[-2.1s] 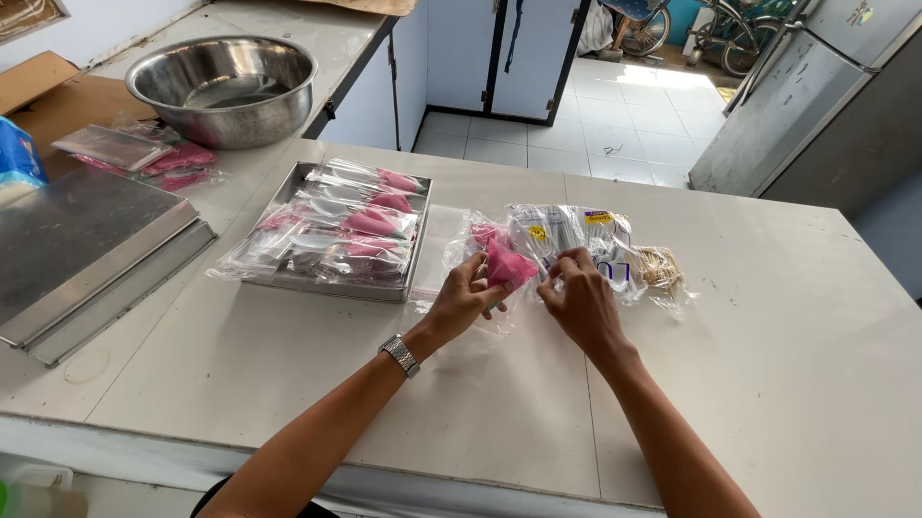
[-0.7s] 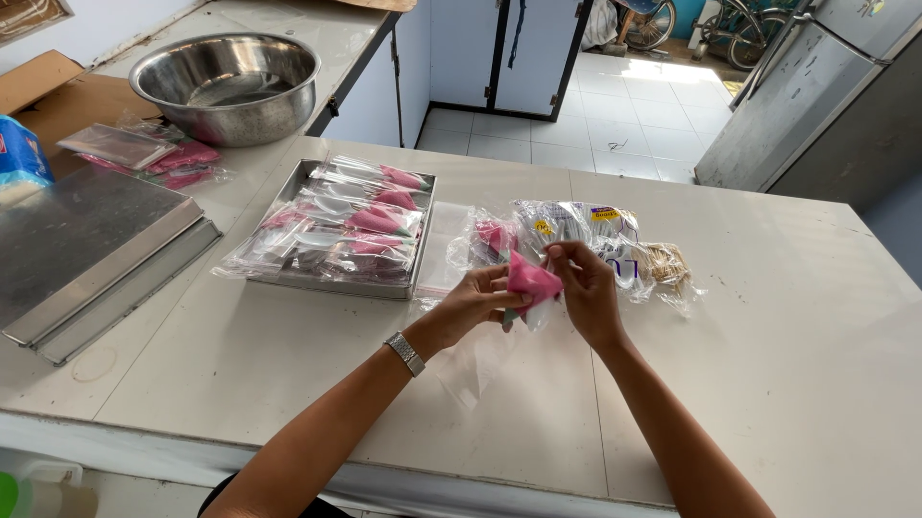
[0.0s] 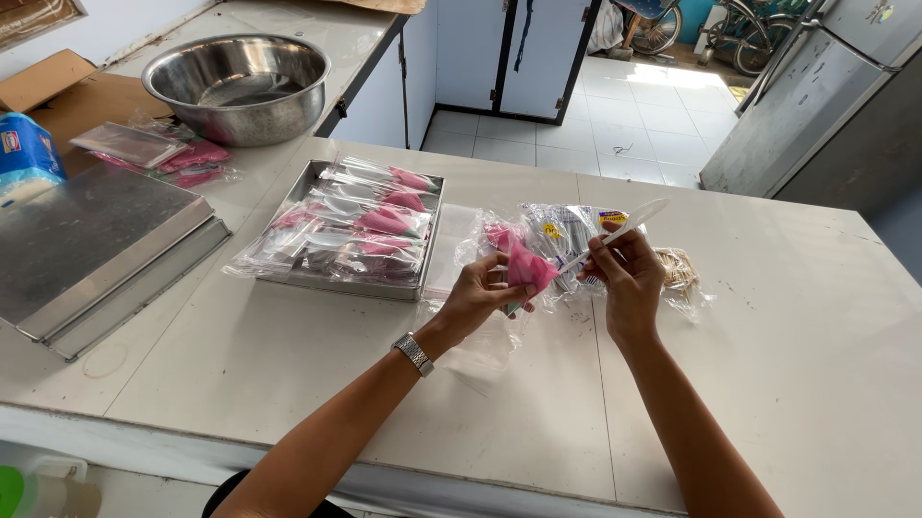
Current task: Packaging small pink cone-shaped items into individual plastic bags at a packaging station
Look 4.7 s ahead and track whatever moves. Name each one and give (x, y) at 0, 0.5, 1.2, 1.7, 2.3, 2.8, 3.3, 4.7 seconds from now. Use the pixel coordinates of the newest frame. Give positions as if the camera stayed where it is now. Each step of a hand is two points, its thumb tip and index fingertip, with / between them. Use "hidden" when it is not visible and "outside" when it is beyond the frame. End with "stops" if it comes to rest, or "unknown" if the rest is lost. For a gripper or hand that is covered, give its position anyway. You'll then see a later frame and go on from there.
pink cone-shaped folded napkin: (527, 270) (532, 280) (537, 289) (529, 299) (517, 320) (509, 362) (501, 359) (495, 358)
small clear plastic bag: (490, 334) (499, 329) (504, 335) (510, 354) (513, 349) (511, 354) (504, 352) (499, 351)
white plastic spoon: (612, 236) (613, 247) (575, 268) (547, 280) (534, 288) (512, 325) (508, 318) (504, 319)
left hand: (538, 290)/(528, 269) (540, 298)/(531, 275) (543, 309)/(539, 287) (545, 308)/(539, 291) (539, 300)/(533, 280) (538, 292)/(536, 279) (534, 289)/(529, 279) (533, 291)/(528, 280)
right hand: (596, 244)/(604, 227) (604, 239)/(626, 224) (584, 246)/(591, 233) (579, 248)/(571, 240) (562, 257)/(558, 250) (533, 280)/(519, 275) (706, 284)/(705, 308) (688, 290)/(689, 288)

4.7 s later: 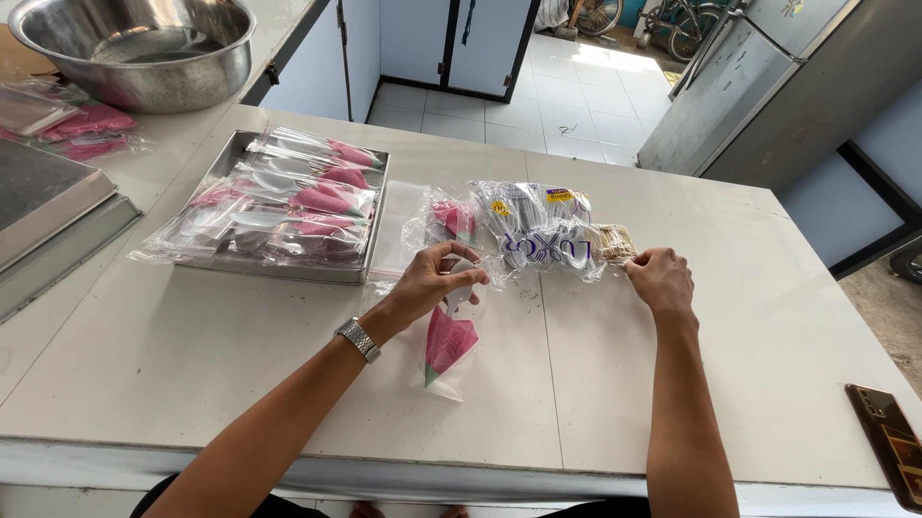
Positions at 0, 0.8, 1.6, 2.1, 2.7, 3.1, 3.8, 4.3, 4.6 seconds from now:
pink cone-shaped folded napkin: (447, 341) (448, 334) (439, 345) (437, 345) (447, 348) (452, 324) (452, 315) (464, 296) (467, 292)
small clear plastic bag: (451, 334) (450, 327) (446, 330) (446, 330) (454, 330) (463, 308) (466, 296) (473, 284) (478, 282)
white plastic spoon: (455, 301) (455, 294) (464, 294) (466, 295) (468, 301) (482, 285) (481, 275) (482, 261) (488, 259)
wooden toothpick: hidden (664, 232) (538, 242) (499, 274) hidden hidden hidden hidden hidden
left hand: (484, 272)/(478, 261) (481, 265)/(477, 253) (494, 301)/(493, 267) (497, 301)/(496, 271) (498, 298)/(500, 268) (497, 299)/(496, 287) (495, 293)/(492, 277) (492, 277)/(489, 256) (487, 278)/(484, 265)
right hand: (630, 267)/(630, 264) (685, 222)/(688, 227) (556, 233)/(548, 232) (505, 275)/(504, 282) (500, 286)/(497, 295) (514, 270)/(515, 282) (511, 275)/(506, 268) (528, 253)/(524, 245) (516, 262)/(514, 253)

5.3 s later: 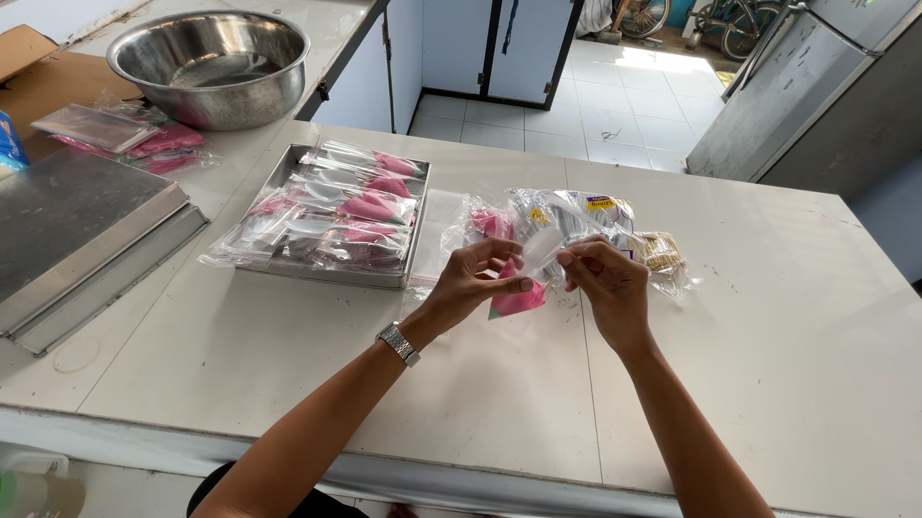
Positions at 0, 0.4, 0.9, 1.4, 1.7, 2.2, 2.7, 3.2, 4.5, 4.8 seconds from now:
pink cone-shaped folded napkin: (516, 294) (524, 287) (515, 297) (515, 292) (513, 280) (513, 293) (439, 238) (215, 105) (359, 206) (356, 212)
small clear plastic bag: (526, 278) (535, 272) (528, 279) (520, 265) (509, 260) (502, 269) (428, 214) (201, 128) (343, 202) (343, 205)
white plastic spoon: (536, 259) (547, 252) (537, 267) (519, 247) (501, 239) (488, 247) (402, 204) (183, 148) hidden hidden
left hand: (530, 286)/(524, 252) (529, 277)/(525, 249) (529, 280)/(525, 252) (515, 263)/(508, 249) (500, 252)/(490, 236) (468, 214)/(465, 214) (389, 190)/(365, 146) (167, 139)/(115, 115) (354, 240)/(350, 206) (352, 240)/(349, 229)
right hand: (565, 260)/(560, 258) (576, 253)/(570, 256) (567, 267)/(557, 269) (533, 297)/(537, 289) (542, 294)/(537, 278) (547, 301)/(539, 282) (562, 268)/(546, 256) (551, 273)/(539, 264) (537, 287)/(524, 289) (536, 288)/(524, 291)

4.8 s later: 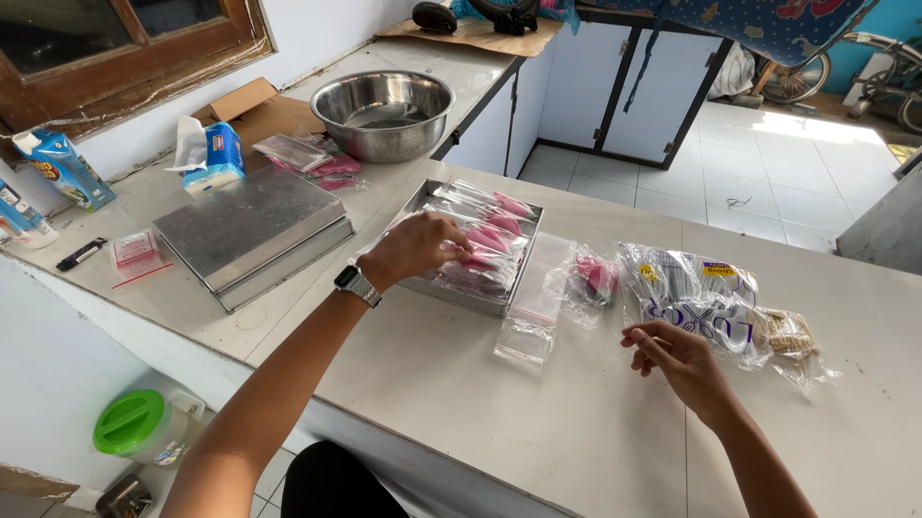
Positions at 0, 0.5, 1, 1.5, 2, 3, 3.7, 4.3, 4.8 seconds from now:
pink cone-shaped folded napkin: (490, 236) (507, 210) stops
small clear plastic bag: (468, 232) (486, 204) (488, 198) stops
left hand: (470, 262)/(469, 252) (487, 206)/(479, 207) (493, 216)/(495, 214) (500, 219)/(506, 210) (487, 191)/(496, 181) (525, 259)/(524, 257) (529, 309)/(524, 306) (508, 411)/(524, 378) (513, 336)/(514, 335)

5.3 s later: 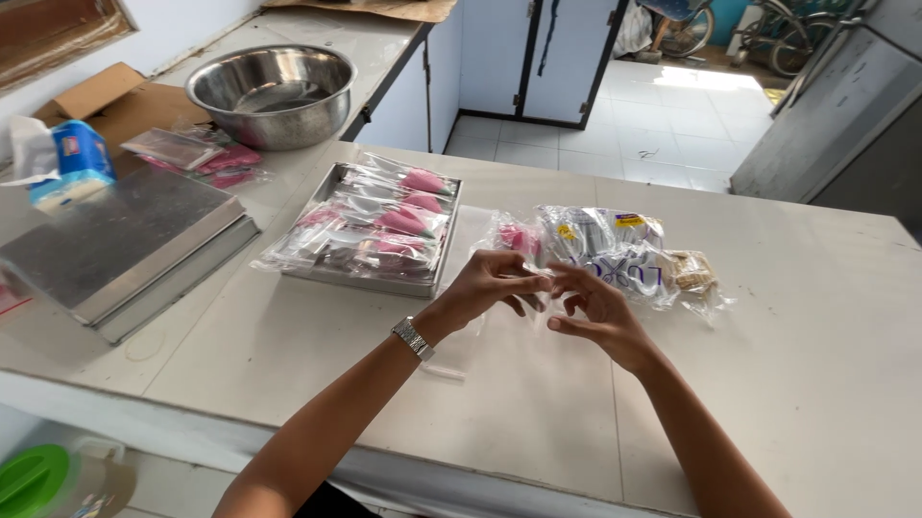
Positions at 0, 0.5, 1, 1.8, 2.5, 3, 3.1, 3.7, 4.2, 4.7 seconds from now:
small clear plastic bag: (483, 319) (512, 325) (504, 390) (548, 352) (527, 325) (514, 311) (515, 310) (520, 349) (530, 352) (511, 354)
pink cone-shaped folded napkin: hidden hidden hidden (514, 237) (508, 244) (514, 245) (513, 245) (590, 196) (600, 233) (596, 244)
left hand: (548, 283)/(536, 285) (540, 284)/(547, 282) (544, 362)/(553, 356) (541, 372)/(548, 375) (528, 273)/(541, 272) (508, 257)/(513, 254) (512, 259)/(516, 257) (543, 300)/(543, 294) (547, 290)/(557, 297) (549, 300)/(549, 294)
right hand: (548, 327)/(552, 264) (554, 295)/(548, 284) (557, 279)/(542, 267) (525, 255)/(529, 254) (523, 251)/(523, 246) (527, 246)/(531, 246) (526, 248)/(529, 253) (610, 211)/(607, 192) (612, 250)/(614, 240) (594, 266)/(597, 255)

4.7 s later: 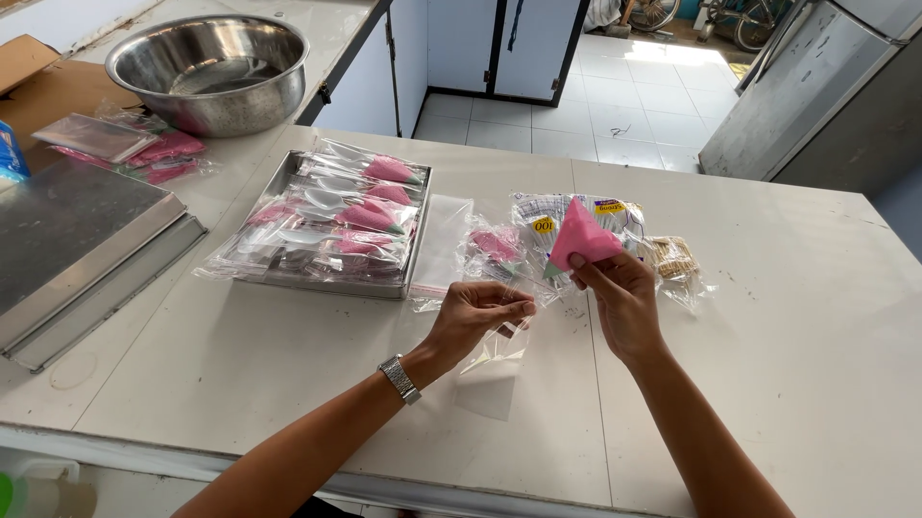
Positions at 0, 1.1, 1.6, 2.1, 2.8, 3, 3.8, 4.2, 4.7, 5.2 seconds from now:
small clear plastic bag: (493, 366) (502, 344) (497, 355) (508, 330) (503, 341) (504, 328) (487, 348) (495, 336) stops
pink cone-shaped folded napkin: (579, 240) (610, 230) (586, 238) (549, 261) (536, 281) (531, 267) (522, 268) (522, 269) (515, 262) (525, 270)
left hand: (532, 307)/(531, 298) (515, 277)/(535, 284) (530, 305)/(534, 297) (531, 308)/(528, 294) (534, 311)/(532, 299) (526, 297)/(523, 286) (522, 293)/(519, 286) (523, 293)/(520, 288) (518, 286)/(514, 278) (526, 297)/(523, 289)
right hand: (577, 265)/(580, 253) (602, 250)/(605, 250) (587, 258)/(592, 250) (552, 277)/(556, 268) (544, 289)/(538, 295) (573, 256)/(561, 262) (549, 289)/(555, 285) (547, 288)/(559, 288) (549, 278)/(555, 280) (635, 243)/(627, 246)

